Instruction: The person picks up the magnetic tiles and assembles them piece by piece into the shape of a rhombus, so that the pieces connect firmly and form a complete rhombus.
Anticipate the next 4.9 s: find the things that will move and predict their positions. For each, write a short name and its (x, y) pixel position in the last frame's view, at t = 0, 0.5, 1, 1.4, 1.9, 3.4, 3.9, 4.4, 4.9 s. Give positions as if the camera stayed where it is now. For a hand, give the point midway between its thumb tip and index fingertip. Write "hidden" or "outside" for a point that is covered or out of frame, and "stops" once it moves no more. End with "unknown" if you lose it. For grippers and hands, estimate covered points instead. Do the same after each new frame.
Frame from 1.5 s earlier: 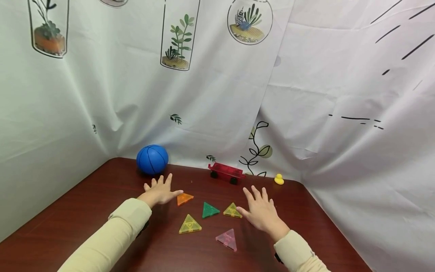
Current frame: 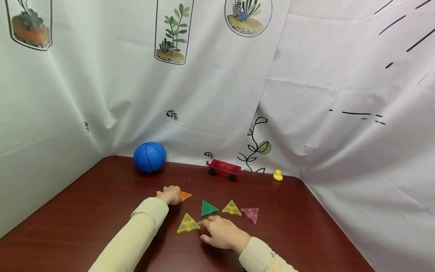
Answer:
orange triangular magnetic tile: (184, 196) (185, 195) (185, 195) (183, 197) (181, 204) (178, 218) stops
left hand: (175, 202) (176, 200) (178, 200) (178, 197) (175, 203) (180, 215) stops
right hand: (196, 235) (194, 237) (194, 238) (195, 237) (195, 238) (201, 213) stops

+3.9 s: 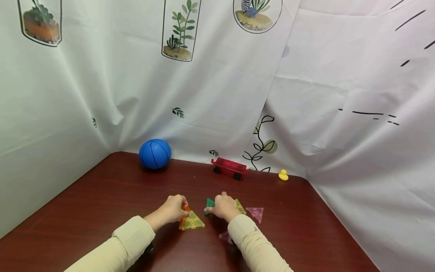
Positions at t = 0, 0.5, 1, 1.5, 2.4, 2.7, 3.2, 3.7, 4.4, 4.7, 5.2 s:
green triangular magnetic tile: (210, 205) (210, 206) (210, 203) (215, 207) (199, 226) (194, 226) (195, 224) (197, 223) (199, 225) (197, 216) (197, 216)
left hand: (185, 214) (186, 213) (186, 213) (186, 214) (186, 215) (186, 215) (185, 215) (185, 217) (193, 214) (200, 216) (212, 225)
right hand: (207, 213) (208, 214) (206, 212) (214, 208) (197, 227) (192, 229) (192, 227) (194, 225) (217, 216) (227, 213) (232, 209)

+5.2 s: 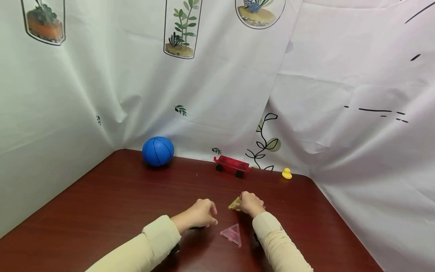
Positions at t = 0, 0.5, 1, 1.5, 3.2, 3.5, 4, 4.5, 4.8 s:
yellow triangular magnetic tile: (236, 204) (234, 204) (233, 205) (233, 203) (232, 237) stops
left hand: (213, 223) (221, 231) (221, 237) (221, 238) unknown
right hand: (234, 207) (231, 210) (231, 209) (233, 206) (232, 233) (232, 232) (236, 231) (256, 215) (258, 212)

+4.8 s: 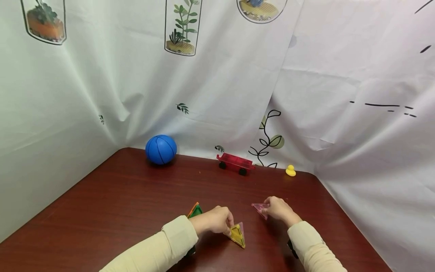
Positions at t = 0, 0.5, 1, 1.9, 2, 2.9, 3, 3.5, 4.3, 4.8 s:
pink triangular magnetic tile: (260, 209) (261, 207) (258, 211) (250, 230) (248, 232) (245, 229) (245, 229) (245, 227) stops
left hand: (228, 236) (228, 237) (228, 237) (228, 237) (228, 237) (229, 235) (228, 235) (228, 232) (218, 216) (213, 212)
right hand: (261, 211) (262, 217) (260, 209) (252, 223) (251, 225) (244, 228) (244, 228) (245, 228) (240, 232) (238, 234)

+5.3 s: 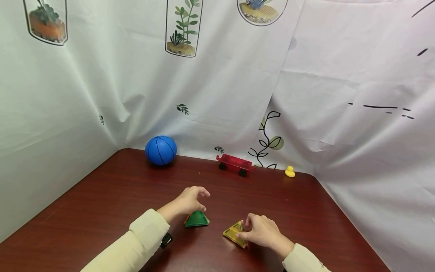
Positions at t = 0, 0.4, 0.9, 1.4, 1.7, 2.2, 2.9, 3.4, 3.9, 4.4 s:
orange triangular magnetic tile: (188, 218) (198, 205) (197, 205) (200, 206) (206, 209) (211, 212) (215, 211) (219, 211) stops
green triangular magnetic tile: (197, 220) (199, 218) (198, 218) (200, 220) (201, 221) (203, 224) (208, 224) (213, 223) stops
yellow triangular magnetic tile: hidden hidden hidden hidden (207, 223) (209, 224) (213, 225) (217, 226) (219, 227) hidden
yellow triangular magnetic tile: (235, 235) (235, 234) (235, 234) (238, 233) (239, 234) (240, 233) (236, 230) (231, 229) (229, 228) (227, 226)
pink triangular magnetic tile: hidden hidden hidden hidden hidden (235, 226) (229, 226) (225, 225) (223, 224) hidden
pink triangular magnetic tile: (243, 225) (244, 225) (244, 225) (242, 224) (241, 223) (239, 221) (234, 219) (229, 217) (227, 216) hidden
left hand: (204, 206) (196, 209) (194, 215) (196, 217) (197, 219) (199, 222) (204, 223) (208, 223) stops
right hand: (239, 236) (239, 236) (239, 235) (240, 235) (241, 234) (241, 231) (235, 229) (230, 227) (228, 226) (223, 222)

